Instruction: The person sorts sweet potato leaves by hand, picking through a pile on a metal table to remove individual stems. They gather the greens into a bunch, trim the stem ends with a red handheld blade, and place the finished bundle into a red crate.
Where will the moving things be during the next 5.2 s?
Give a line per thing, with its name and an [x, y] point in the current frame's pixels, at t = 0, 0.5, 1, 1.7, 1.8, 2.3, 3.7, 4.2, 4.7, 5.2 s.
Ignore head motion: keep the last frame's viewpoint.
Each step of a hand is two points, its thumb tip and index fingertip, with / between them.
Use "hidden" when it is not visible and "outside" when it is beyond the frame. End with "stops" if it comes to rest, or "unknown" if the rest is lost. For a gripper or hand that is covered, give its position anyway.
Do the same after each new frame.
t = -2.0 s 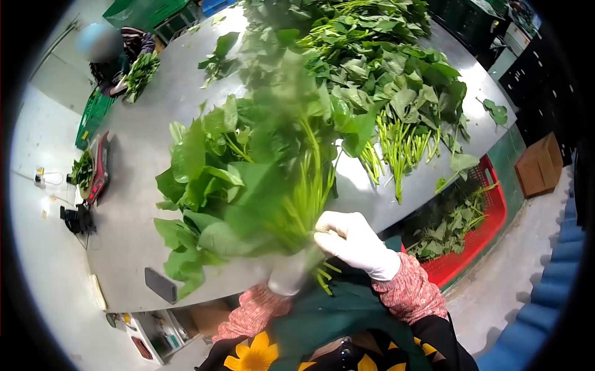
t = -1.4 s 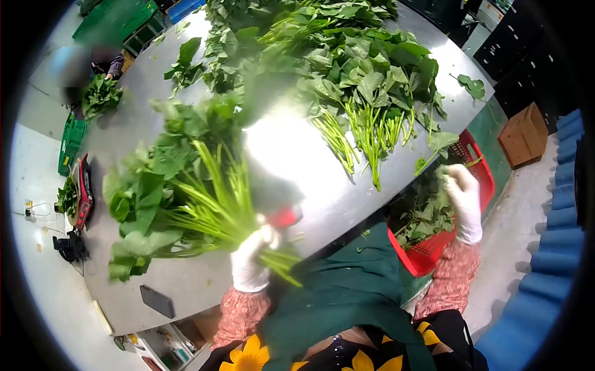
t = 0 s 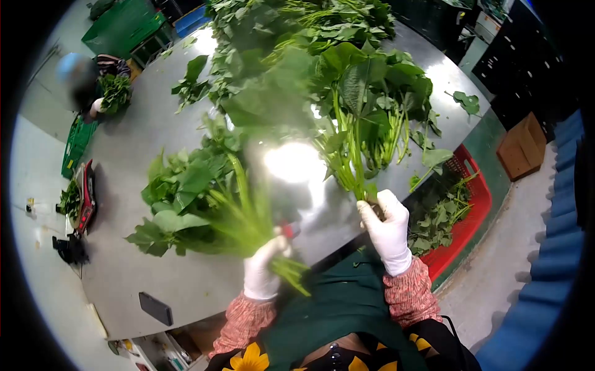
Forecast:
bunch of sweet potato leaves: [212, 204] [224, 213] [229, 208] [211, 208] [223, 202] [246, 207] [241, 197] [215, 187] [186, 237] [188, 229]
left hand: [276, 240]/[278, 229] [283, 239]/[283, 226] [293, 252]/[295, 233] [273, 239]/[272, 224] [285, 245]/[286, 230] [302, 260]/[303, 244] [291, 262]/[296, 247] [276, 248]/[278, 237] [180, 224]/[178, 218] [169, 217]/[168, 213]
right hand: [360, 205]/[363, 201] [315, 243]/[315, 236] [284, 243]/[290, 229] [418, 205]/[382, 166] [352, 232]/[338, 176] [277, 231]/[287, 220] [284, 231]/[284, 222] [282, 237]/[277, 213] [458, 178]/[455, 163] [471, 178]/[469, 166]

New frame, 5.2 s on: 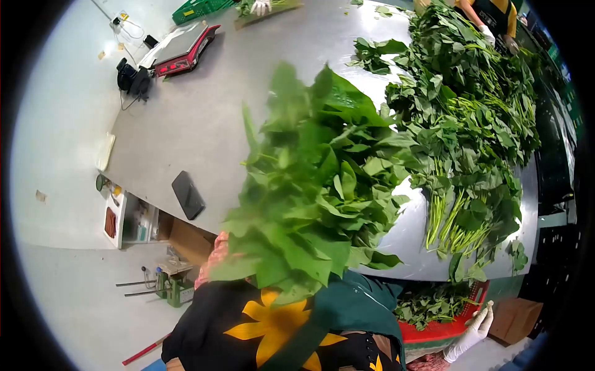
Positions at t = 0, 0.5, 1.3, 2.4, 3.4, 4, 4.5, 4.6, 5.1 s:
bunch of sweet potato leaves: [311, 181] [307, 169] [342, 160] [336, 138] [382, 148] [349, 144] [316, 120] [314, 119] [325, 121]
sweet potato stem with large leaves: hidden hidden hidden hidden [429, 196] [452, 230] [519, 325] [503, 323] hidden
left hand: [301, 157]/[302, 152] [303, 168]/[304, 164] [310, 164]/[312, 160] [307, 174]/[325, 169] [335, 196]/[336, 188] [348, 213]/[361, 202] [341, 191]/[341, 176] [337, 184]/[334, 172] [316, 186]/[312, 169]
right hand: [486, 310]/[491, 302] [482, 293]/[487, 284] [364, 254]/[365, 243] [359, 223]/[358, 210] [424, 223]/[430, 200] [448, 234]/[457, 224] [506, 318]/[518, 314] [504, 326]/[516, 323] [449, 303]/[463, 293]

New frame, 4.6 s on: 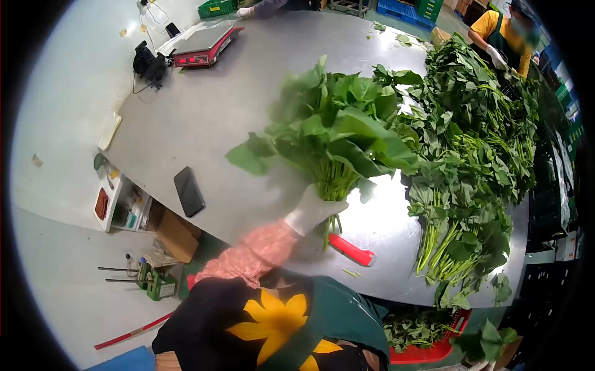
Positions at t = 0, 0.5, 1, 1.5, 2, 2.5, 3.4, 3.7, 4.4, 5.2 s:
bunch of sweet potato leaves: [333, 139] [341, 142] [335, 165] [342, 182] [324, 199] [335, 195] [351, 205] [350, 202] [345, 212] [370, 254]
left hand: [346, 204]/[344, 192] [323, 203]/[321, 187] [316, 194]/[318, 180] [308, 188]/[310, 174] [319, 190]/[321, 178] [322, 191]/[323, 180] [313, 191]/[312, 183] [316, 190]/[316, 183] [317, 201]/[319, 196] [344, 215]/[349, 212]
right hand: [487, 347]/[498, 345] [433, 326]/[447, 318] [431, 316]/[447, 306] [447, 299]/[461, 284] [412, 228]/[423, 207] [415, 231]/[427, 216] [400, 245]/[414, 237] [402, 260]/[403, 248] [471, 309]/[480, 299] [431, 270]/[433, 257]

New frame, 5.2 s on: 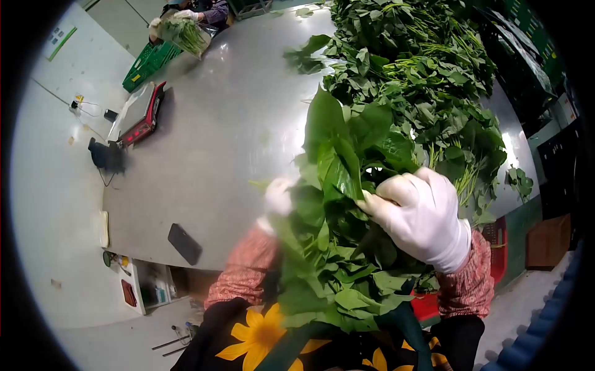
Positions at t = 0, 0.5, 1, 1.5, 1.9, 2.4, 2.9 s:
bunch of sweet potato leaves: [349, 218] [359, 231] [373, 236] [377, 228] [372, 229] [350, 202] [354, 206]
left hand: [304, 195]/[307, 190] [315, 191]/[319, 181] [332, 188]/[342, 179] [331, 184]/[331, 181] [324, 186]/[328, 179] [300, 173]/[305, 164] [302, 176]/[306, 167]
right hand: [380, 206]/[366, 191] [392, 193]/[394, 183] [384, 146]/[384, 146] [372, 158]/[371, 160] [392, 188]/[389, 184] [451, 174]/[443, 169] [395, 204]/[382, 194]

